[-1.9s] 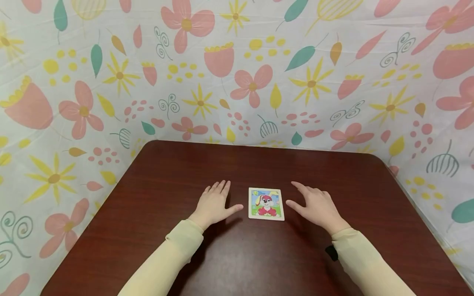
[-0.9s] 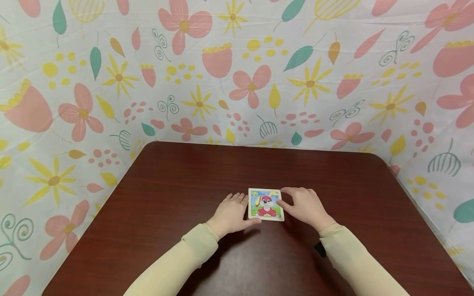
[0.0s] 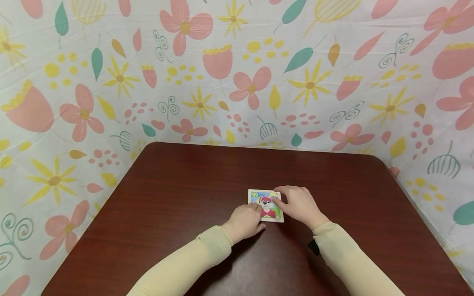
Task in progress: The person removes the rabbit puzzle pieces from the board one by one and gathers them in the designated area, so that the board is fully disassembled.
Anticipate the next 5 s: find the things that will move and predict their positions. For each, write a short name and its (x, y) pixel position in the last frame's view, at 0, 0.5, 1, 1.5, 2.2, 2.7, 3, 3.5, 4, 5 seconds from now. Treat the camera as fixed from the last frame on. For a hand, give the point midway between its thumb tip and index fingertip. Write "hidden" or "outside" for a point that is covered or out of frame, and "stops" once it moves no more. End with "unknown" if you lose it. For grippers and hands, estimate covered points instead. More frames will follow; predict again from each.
right hand: (281, 196) (274, 194) (270, 195) (265, 195) (259, 196) (259, 197) (260, 197) (261, 196) (260, 193) (261, 191)

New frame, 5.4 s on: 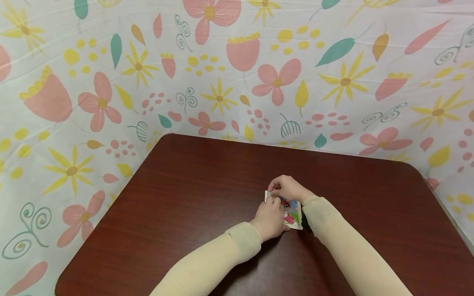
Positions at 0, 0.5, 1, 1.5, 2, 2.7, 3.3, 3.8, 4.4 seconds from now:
blue-green corner puzzle piece with yellow spot: (273, 195) (276, 194) (291, 197) (304, 202) (313, 205) stops
right hand: (279, 194) (282, 189) (297, 191) (310, 196) (318, 199) (317, 199) (316, 198) (304, 193) (287, 201)

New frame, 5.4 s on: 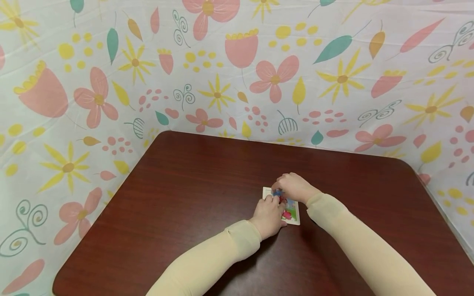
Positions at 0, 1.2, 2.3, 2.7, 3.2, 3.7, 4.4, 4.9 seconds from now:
blue and red edge puzzle piece: (278, 193) (279, 193) (282, 192) (290, 193) (305, 195) (319, 200) (327, 202) (326, 201)
right hand: (285, 193) (285, 192) (289, 188) (297, 189) (311, 190) (325, 195) (333, 198) (331, 196)

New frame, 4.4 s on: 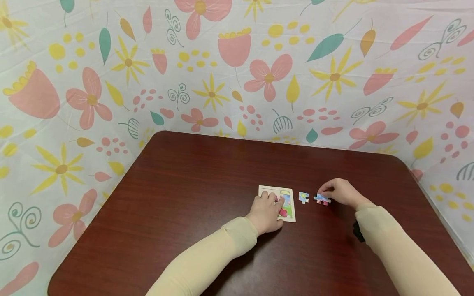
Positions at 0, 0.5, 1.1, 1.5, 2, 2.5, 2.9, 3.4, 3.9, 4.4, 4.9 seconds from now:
blue and yellow corner puzzle piece: (286, 195) (286, 195) (286, 195) (286, 195) (286, 195) (286, 195) (285, 195) (285, 194) (286, 195) (287, 194) (296, 189)
right hand: (327, 195) (326, 193) (326, 192) (307, 183) (291, 192) (291, 197) (291, 195) (290, 193) (291, 191) (293, 190) (304, 183)

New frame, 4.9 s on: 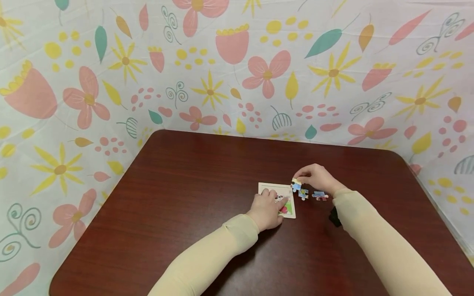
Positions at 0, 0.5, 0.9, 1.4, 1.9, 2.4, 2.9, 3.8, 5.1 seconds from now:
blue and yellow corner puzzle piece: (296, 186) (313, 190) (325, 192) (338, 196) stops
left hand: (294, 208) (293, 207) (294, 208) (293, 207) (294, 207) (294, 207) (294, 207) (287, 218) (288, 223)
right hand: (303, 179) (320, 184) (331, 186) (343, 191) (343, 191) (343, 192) (331, 186) (278, 191) (272, 195)

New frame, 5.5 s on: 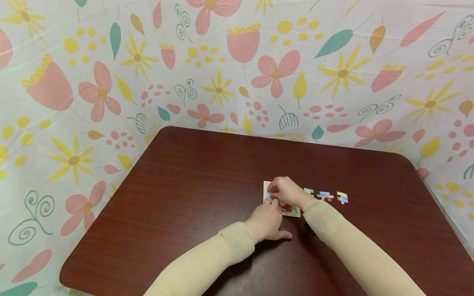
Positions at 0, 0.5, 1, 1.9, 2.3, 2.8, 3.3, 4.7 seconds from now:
blue edge puzzle piece with rabbit ear: (270, 196) (271, 196) (271, 195) (273, 195) (275, 194) (297, 197) (308, 205) (310, 208)
left hand: (293, 223) (285, 209) stops
right hand: (277, 194) (278, 193) (278, 193) (278, 192) (282, 189) (305, 193) (316, 201) (318, 205)

